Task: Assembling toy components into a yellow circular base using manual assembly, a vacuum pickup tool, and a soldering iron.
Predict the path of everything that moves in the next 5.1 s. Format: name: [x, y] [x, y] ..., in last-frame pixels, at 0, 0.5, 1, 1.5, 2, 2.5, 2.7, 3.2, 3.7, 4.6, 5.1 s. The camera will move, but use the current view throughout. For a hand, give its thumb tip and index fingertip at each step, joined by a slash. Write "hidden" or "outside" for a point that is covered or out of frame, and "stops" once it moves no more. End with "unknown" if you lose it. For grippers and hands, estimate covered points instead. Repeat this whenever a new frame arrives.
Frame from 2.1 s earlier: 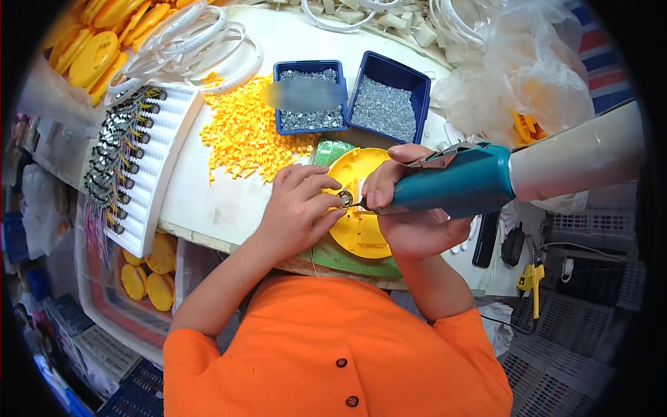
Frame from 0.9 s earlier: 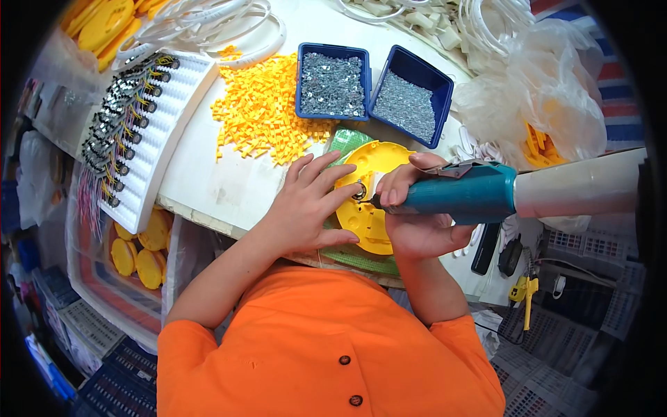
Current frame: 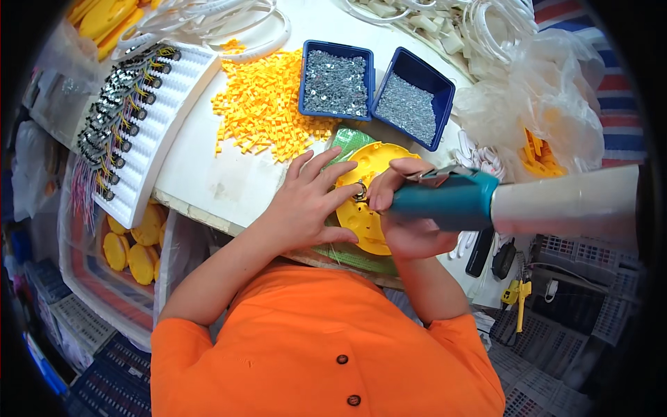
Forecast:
teal electric screwdriver: [446, 201] [535, 156] [534, 119] stops
yellow circular toy base: [380, 198] [380, 198] [380, 198] [380, 198] [380, 198] [380, 198] [380, 198] [380, 198] [380, 198] [368, 177] [371, 179]
yellow soldering iron: [520, 293] [520, 293] [520, 293] [520, 293] [520, 293] [520, 293] [520, 293] [520, 293] [520, 293] [462, 264] [404, 248]
small green circuit board with wires: hidden [317, 184] [312, 193] [308, 203] [315, 206] [306, 196] [308, 200] [327, 208] hidden hidden hidden
left hand: [352, 237]/[356, 186] [318, 197]/[315, 169] [303, 207]/[330, 201] [302, 182]/[315, 171] [289, 194]/[307, 186] [287, 207]/[301, 198] [290, 207]/[301, 200] [325, 198]/[326, 184] [322, 191]/[323, 188] [323, 217]/[326, 215] [343, 198]/[344, 195]
right hand: [470, 217]/[395, 163] [531, 204]/[509, 138] [430, 219]/[429, 204] [402, 227]/[400, 218] [338, 211]/[341, 201] [316, 191]/[326, 194] [322, 193]/[331, 197] [335, 207]/[344, 208] [499, 278]/[499, 275] [475, 279]/[481, 258] [400, 271]/[423, 248]

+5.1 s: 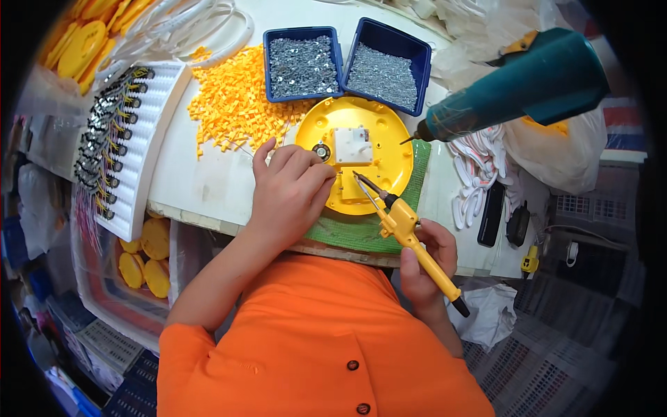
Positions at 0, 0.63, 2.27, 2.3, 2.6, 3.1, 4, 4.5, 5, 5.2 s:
yellow soldering iron: [404, 224] [399, 221] [405, 218] [405, 218] [403, 220] [407, 221] [417, 244] [412, 243] stops
right hand: [401, 249]/[422, 221] [396, 249]/[417, 224] [403, 248]/[425, 222] [402, 249]/[425, 222] [401, 254]/[423, 223] [406, 253]/[429, 225] [416, 272]/[437, 250] [411, 270]/[432, 249] [409, 269]/[429, 253] [409, 270]/[427, 255]

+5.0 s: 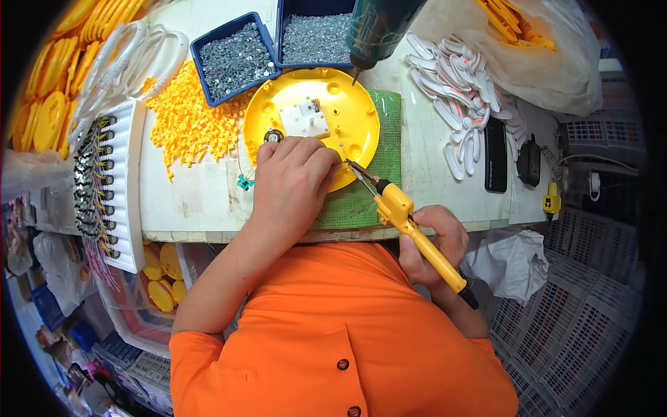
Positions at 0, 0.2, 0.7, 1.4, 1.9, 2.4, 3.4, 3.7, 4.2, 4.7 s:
yellow soldering iron: [397, 208] [396, 208] [400, 208] [408, 206] [437, 182] [410, 107] [399, 209] stops
left hand: [330, 168]/[331, 163] [330, 168]/[331, 162] [332, 168]/[331, 163] [334, 167]/[332, 165] [333, 168]/[331, 166] [282, 163]/[275, 148] [332, 168]/[330, 163] stops
right hand: [403, 239]/[419, 217] [403, 240]/[418, 220] [409, 241]/[423, 210] [413, 240]/[432, 207] [433, 219]/[463, 179] [386, 145]/[395, 117] [412, 237]/[418, 210] [414, 238]/[423, 207] stops

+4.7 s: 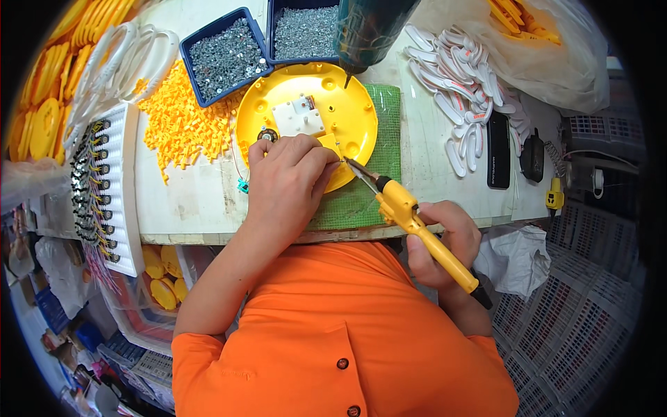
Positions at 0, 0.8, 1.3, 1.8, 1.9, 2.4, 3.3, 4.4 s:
yellow circular toy base: [306, 128] [306, 128] [306, 128] [309, 162] stops
yellow soldering iron: [399, 204] [417, 194] [418, 192] [438, 175] [440, 175] [433, 170] [425, 149] [400, 160]
right hand: [413, 237]/[425, 206] [427, 231]/[444, 193] [430, 231]/[446, 192] [447, 215]/[467, 175] [451, 214]/[470, 175] [441, 206]/[460, 168] [461, 169]/[444, 133] [427, 176]/[419, 154]

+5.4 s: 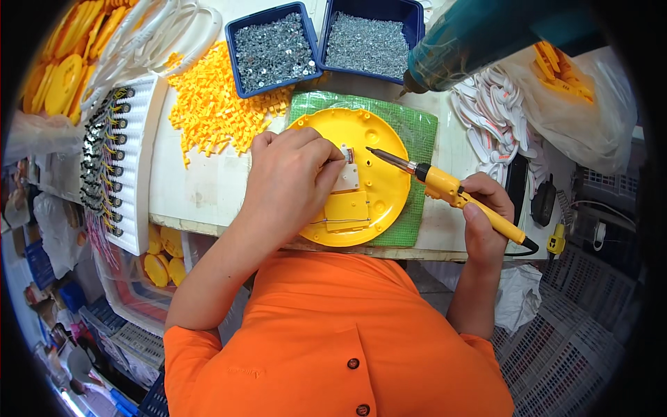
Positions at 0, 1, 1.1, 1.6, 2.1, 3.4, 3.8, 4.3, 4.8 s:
yellow soldering iron: [445, 188] [444, 186] [441, 186] [430, 185] [420, 186] [499, 206] [564, 264] [564, 246] [566, 245]
left hand: [337, 165]/[330, 162] [281, 145]/[272, 133] [279, 143]/[273, 132] [324, 156]/[320, 151] [333, 158]/[324, 155] [335, 155]/[325, 152] [314, 149]/[304, 149] [312, 149]/[301, 149] [249, 196]/[246, 167]
right hand: [466, 207]/[462, 186] [464, 207]/[461, 186] [463, 208]/[461, 186] [450, 205]/[448, 185] [442, 207]/[440, 187] [509, 233]/[512, 210] [566, 280]/[566, 274] [555, 249]/[554, 245] [435, 181]/[438, 175]

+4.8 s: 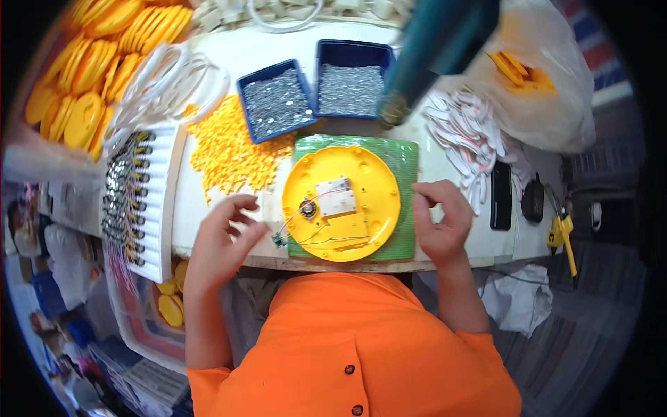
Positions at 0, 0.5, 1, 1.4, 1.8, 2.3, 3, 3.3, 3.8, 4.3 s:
small green circuit board with wires: [278, 240] [271, 238] [270, 239] [273, 226] [275, 226] [280, 225] [283, 215] [286, 216] [285, 215] hidden
small yellow plastic piece: hidden hidden [211, 199] [281, 222] [287, 223] hidden hidden hidden hidden hidden
left hand: [261, 228]/[257, 203] [275, 237]/[275, 218] [216, 203]/[206, 209] [272, 219]/[274, 227] [280, 221]/[285, 226] [291, 230]/[285, 209] [285, 215]/[288, 205] [288, 212]/[289, 203] [287, 209]/[291, 201] [290, 215]/[294, 194]
right hand: [417, 197]/[417, 190] [293, 244]/[279, 230] [296, 242]/[286, 227] [296, 233]/[287, 216] [296, 233]/[287, 217] [300, 237]/[288, 206] [301, 221]/[295, 204] [299, 222]/[294, 206] [302, 223]/[300, 205] [353, 201]/[347, 176]

